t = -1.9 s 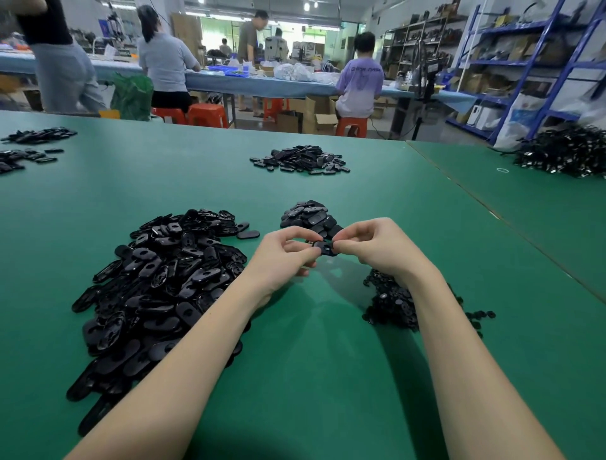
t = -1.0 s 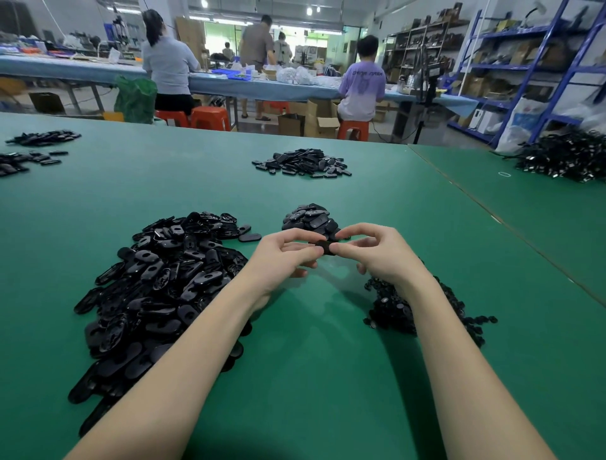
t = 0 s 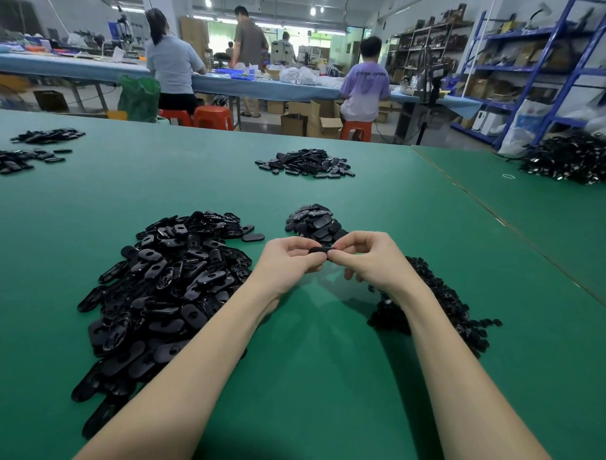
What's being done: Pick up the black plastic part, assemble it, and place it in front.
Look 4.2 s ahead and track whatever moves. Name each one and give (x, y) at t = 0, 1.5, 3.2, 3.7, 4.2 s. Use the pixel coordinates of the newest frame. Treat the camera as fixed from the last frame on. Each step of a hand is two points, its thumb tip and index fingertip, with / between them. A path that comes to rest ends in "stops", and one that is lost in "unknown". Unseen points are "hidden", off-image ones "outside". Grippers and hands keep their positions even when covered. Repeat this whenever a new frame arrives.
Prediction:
black oval plastic part: (321, 249) (307, 231) hidden hidden hidden
left hand: (325, 257)/(321, 250) (308, 236)/(310, 222) unknown
right hand: (329, 253)/(336, 255) (331, 253)/(330, 253) (251, 260)/(247, 254) (348, 258)/(335, 255) (377, 262)/(368, 265)

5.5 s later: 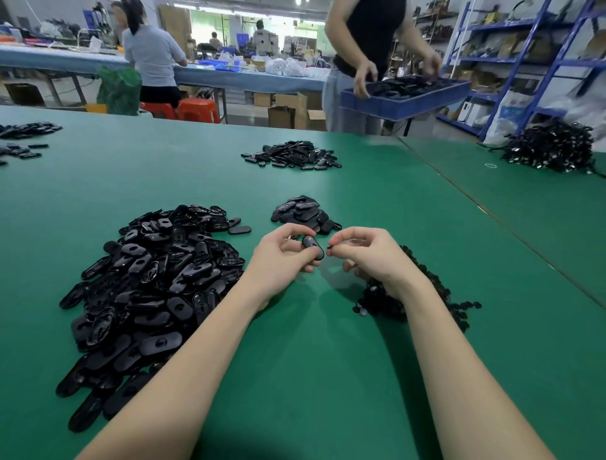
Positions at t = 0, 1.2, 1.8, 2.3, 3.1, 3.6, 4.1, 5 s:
black oval plastic part: (313, 248) (315, 244) (313, 241) (313, 245) (313, 248) (311, 244) (304, 212) hidden
small round black cap: (329, 251) (318, 243) hidden hidden hidden hidden hidden hidden
left hand: (318, 252)/(316, 238) (318, 254)/(321, 235) (317, 246)/(317, 237) (316, 250)/(316, 242) (314, 255)/(313, 246) (306, 253)/(306, 240) (295, 214)/(302, 203) (324, 267)/(322, 268)
right hand: (330, 251)/(331, 247) (321, 246)/(324, 244) (316, 240)/(325, 243) (319, 248)/(324, 246) (317, 253)/(327, 250) (323, 245)/(325, 241) (325, 239)/(325, 237) (291, 240)/(282, 240)

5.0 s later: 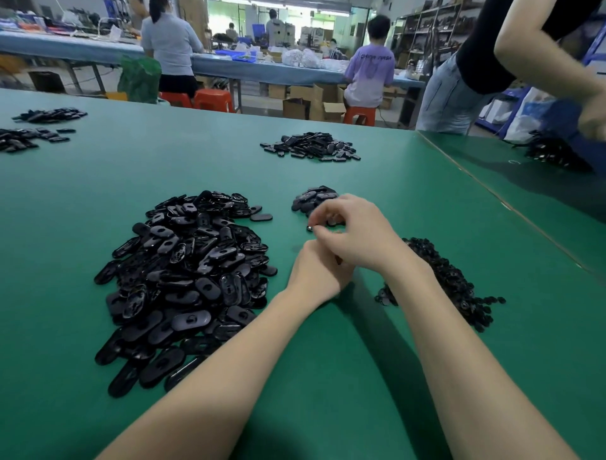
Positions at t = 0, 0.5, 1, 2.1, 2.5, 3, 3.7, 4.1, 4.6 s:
black oval plastic part: hidden hidden (316, 220) (348, 242) (346, 238) (345, 235) (345, 235) (344, 238) (340, 244)
small round black cap: hidden hidden hidden hidden (361, 236) (351, 234) (347, 235) hidden hidden
right hand: (317, 227)/(307, 227) (269, 251)/(254, 253) (325, 217)/(321, 218) (379, 295)/(375, 286) (365, 243)/(367, 240) (355, 238)/(355, 236) (351, 236)/(352, 236) (346, 239)/(350, 236) (343, 251)/(351, 246)

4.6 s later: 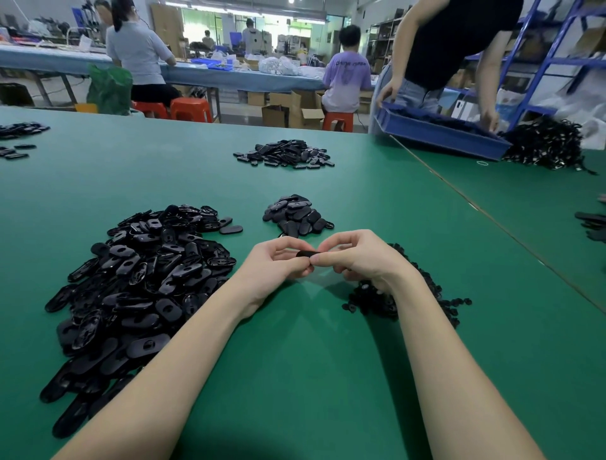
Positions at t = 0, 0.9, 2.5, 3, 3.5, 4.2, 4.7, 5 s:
black oval plastic part: hidden hidden hidden hidden (285, 238) (309, 258) (301, 256) (294, 250)
left hand: (308, 265)/(312, 254) (307, 261)/(309, 254) (333, 270)/(318, 269) unknown
right hand: (310, 262)/(319, 256) (308, 261)/(321, 259) (311, 222)/(307, 224) (236, 276)/(241, 258) (293, 231)/(287, 230) (354, 258)/(344, 257) (353, 263)/(345, 261) (326, 237)/(317, 236)

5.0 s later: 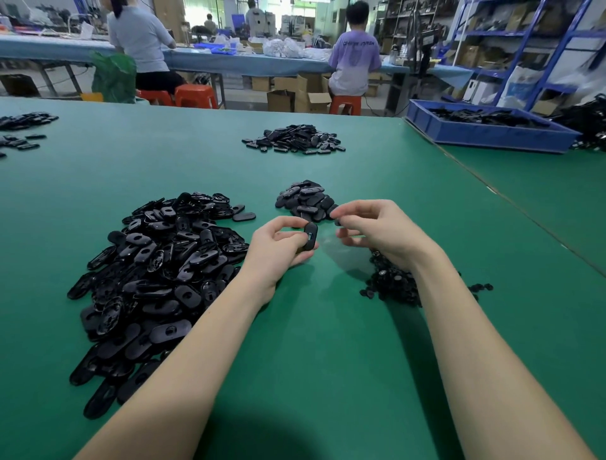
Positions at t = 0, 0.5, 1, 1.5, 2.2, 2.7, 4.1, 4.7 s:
black oval plastic part: (310, 236) (307, 226) (308, 235) (305, 230) (306, 225) (301, 228) (310, 231) (315, 191)
small round black cap: (337, 222) (316, 227) (311, 234) hidden hidden hidden hidden hidden
left hand: (305, 239)/(307, 227) (306, 234)/(305, 217) (310, 242)/(311, 226) (305, 237)/(307, 221) (306, 229)/(303, 218) (305, 236)/(300, 224) (308, 237)/(307, 227) (312, 188)/(307, 185)
right hand: (343, 222)/(334, 222) (322, 234)/(318, 223) (316, 238)/(323, 227) (308, 234)/(319, 224) (305, 222)/(311, 222) (312, 232)/(312, 226) (317, 225)/(319, 224) (329, 204)/(320, 224)

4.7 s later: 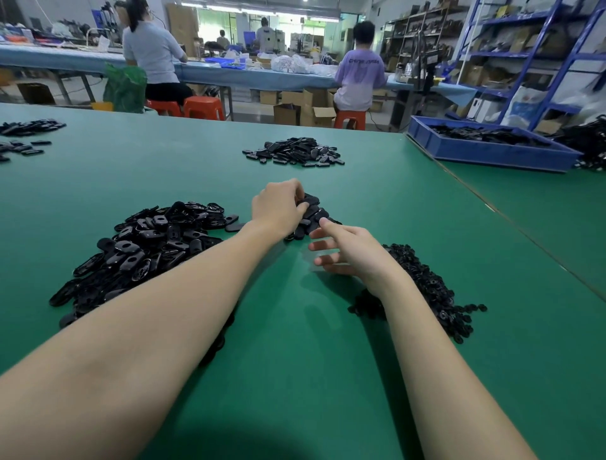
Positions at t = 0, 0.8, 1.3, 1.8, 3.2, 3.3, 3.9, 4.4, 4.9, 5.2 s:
black oval plastic part: hidden hidden hidden (300, 212) (316, 252) (318, 253) (315, 252) (313, 244) stops
left hand: (305, 200)/(301, 197) (333, 259)/(319, 266) unknown
right hand: (319, 217)/(310, 237) (294, 209)/(291, 213) (240, 255)/(229, 247) (305, 217)/(300, 210) (358, 274)/(358, 270) (357, 273)/(358, 268) (347, 257)/(350, 257) (324, 243)/(323, 242) (320, 244)/(321, 243) (321, 246)/(325, 237)

